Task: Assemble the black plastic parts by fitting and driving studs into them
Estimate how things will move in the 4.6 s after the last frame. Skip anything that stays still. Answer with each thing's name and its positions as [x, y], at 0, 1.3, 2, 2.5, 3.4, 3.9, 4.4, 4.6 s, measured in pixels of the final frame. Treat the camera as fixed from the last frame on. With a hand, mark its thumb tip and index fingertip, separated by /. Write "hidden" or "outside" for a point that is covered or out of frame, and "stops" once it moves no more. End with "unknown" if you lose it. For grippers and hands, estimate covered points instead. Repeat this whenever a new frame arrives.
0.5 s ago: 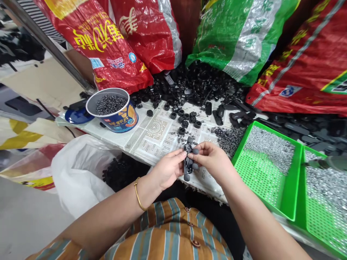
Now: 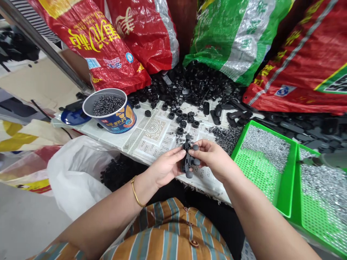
black plastic body with knobs: [188, 156] [188, 158] [188, 159] [188, 160] [179, 160] stops
left hand: [187, 152]/[191, 150] [187, 152]/[191, 150] [187, 152]/[191, 150] [187, 153]/[189, 152] [183, 156]/[178, 146] stops
right hand: [188, 151]/[195, 150] [189, 153]/[196, 152] [189, 155]/[194, 152] [189, 155]/[191, 151] [230, 120]/[232, 116] [213, 115]/[215, 110] unknown

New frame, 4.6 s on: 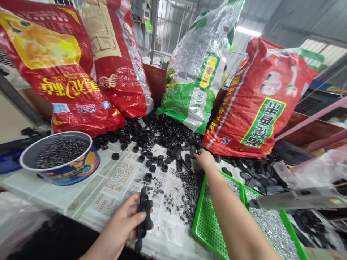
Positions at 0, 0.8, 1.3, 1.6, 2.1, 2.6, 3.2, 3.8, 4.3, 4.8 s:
black plastic body with knobs: [143, 217] [144, 211] [144, 213] [143, 214] [143, 212] [147, 209] [148, 227] [155, 220] [155, 224] [156, 227]
black plastic cover plate: [194, 152] [156, 204] [147, 210] [145, 211] [143, 211] [148, 210] [146, 227] [155, 224] [155, 229] [156, 232]
left hand: [149, 208]/[144, 195] [150, 208]/[147, 191] [144, 205]/[139, 189] [143, 214]/[138, 192] [140, 207]/[136, 200] [140, 212]/[141, 199] [146, 209]/[147, 211] [144, 232]/[143, 226] [147, 232]/[143, 231] [145, 237]/[142, 235]
right hand: [197, 152]/[199, 151] [163, 204]/[163, 199] [157, 215]/[161, 209] [155, 214]/[161, 210] [152, 215]/[160, 213] [158, 211]/[158, 208] [161, 227]/[156, 209] [165, 227]/[168, 221] [169, 229]/[169, 226] [167, 235]/[168, 228]

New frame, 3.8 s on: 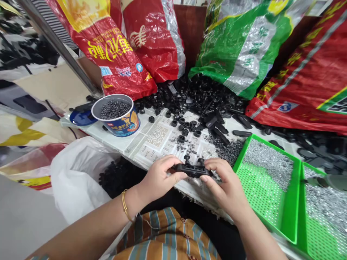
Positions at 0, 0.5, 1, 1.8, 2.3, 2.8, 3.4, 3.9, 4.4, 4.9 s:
black plastic body with knobs: [193, 169] [193, 172] [194, 174] [191, 178] [195, 178] [206, 194] [199, 179] [196, 176] stops
black plastic cover plate: [193, 172] [193, 175] [194, 177] [191, 181] [195, 182] [206, 196] [200, 181] [197, 177] stops
left hand: [184, 175]/[182, 171] [187, 175]/[183, 174] [185, 178]/[182, 176] [183, 183]/[183, 180] [187, 184]/[186, 173] [200, 199]/[196, 198] [205, 178]/[198, 179] [199, 172]/[196, 175] stops
right hand: [202, 176]/[205, 173] [206, 178]/[205, 176] [205, 182]/[205, 177] [202, 186]/[205, 181] [202, 184]/[207, 184] [208, 204]/[211, 197] [250, 179]/[252, 165] [258, 201]/[246, 190] [262, 166]/[263, 159] [257, 170]/[250, 171]

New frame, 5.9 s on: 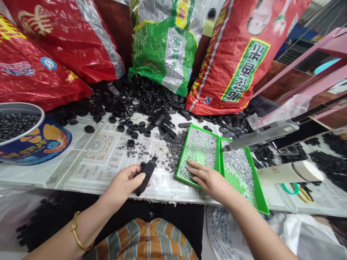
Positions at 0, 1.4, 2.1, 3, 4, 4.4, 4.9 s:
black plastic body with knobs: [145, 176] [146, 175] [145, 177] [148, 175] [164, 175] stops
black plastic cover plate: [146, 178] [147, 177] [146, 179] [149, 177] [166, 175] stops
grey electric screwdriver: [262, 134] [262, 134] [262, 134] [262, 134] [279, 171] [250, 161] [248, 160]
left hand: [148, 173]/[146, 176] [148, 173]/[146, 176] [148, 174]/[145, 177] [151, 175]/[147, 177] [167, 171]/[164, 173] stops
right hand: [195, 175]/[187, 167] [197, 186]/[199, 187] [203, 184]/[207, 187] [195, 151]/[192, 145] [257, 166]/[240, 154] [237, 160]/[225, 152] [235, 161]/[223, 153]

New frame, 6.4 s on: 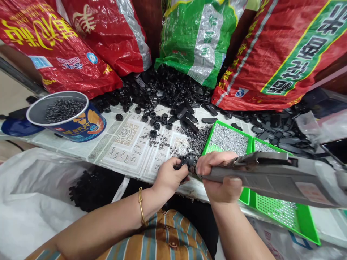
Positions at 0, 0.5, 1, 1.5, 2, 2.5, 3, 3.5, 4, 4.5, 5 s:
black plastic body with knobs: [185, 165] [187, 171] [188, 178] [188, 180] [190, 181] [189, 183] [188, 182] [191, 173] [214, 164] [195, 160] [194, 161]
black plastic cover plate: [187, 165] [188, 171] [189, 178] [189, 180] [191, 182] [190, 183] [189, 183] [192, 174] [214, 165] [196, 160] [196, 160]
grey electric screwdriver: [277, 178] [305, 165] [313, 172] [286, 166] [299, 175] [286, 168] [277, 183] [264, 149] [281, 156] [314, 173] [291, 166]
left hand: [190, 166]/[186, 168] [191, 168]/[186, 168] [191, 167]/[187, 170] [192, 169]/[189, 171] [194, 173]/[191, 173] [192, 173]/[191, 173] [192, 175]/[193, 174] [196, 164]/[193, 156] [206, 178]/[202, 175] [188, 167]/[185, 170] [186, 166]/[183, 167]
right hand: [229, 175]/[215, 165] [283, 166]/[248, 145] [288, 169]/[258, 152] [261, 164]/[243, 152] [318, 177]/[261, 151] [271, 168]/[237, 154] [245, 181]/[224, 169] [222, 153]/[223, 155] [228, 153]/[235, 147] [288, 168]/[264, 155] [270, 163]/[252, 153]

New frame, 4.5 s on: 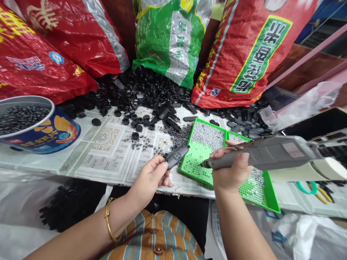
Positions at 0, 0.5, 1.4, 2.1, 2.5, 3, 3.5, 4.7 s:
black plastic body with knobs: [176, 157] [175, 158] [171, 164] [172, 168] [177, 166] [180, 168] [178, 167] [117, 158]
black plastic cover plate: [177, 157] [176, 157] [172, 164] [172, 167] [178, 166] [182, 168] [179, 170] [116, 161]
grey electric screwdriver: [263, 155] [248, 151] [233, 157] [228, 172] [263, 159] [310, 171] [226, 143] [226, 143]
left hand: [169, 164]/[166, 168] [167, 164]/[165, 165] [170, 168]/[167, 169] [172, 170]/[170, 171] [176, 170]/[172, 172] [174, 172]/[170, 174] [168, 181]/[166, 177] [113, 160]/[120, 146]
right hand: [247, 153]/[231, 145] [235, 151]/[222, 144] [266, 155]/[216, 139] [238, 176]/[208, 165] [267, 164]/[226, 145] [291, 171]/[270, 159] [207, 170]/[210, 153] [124, 164]/[124, 156]

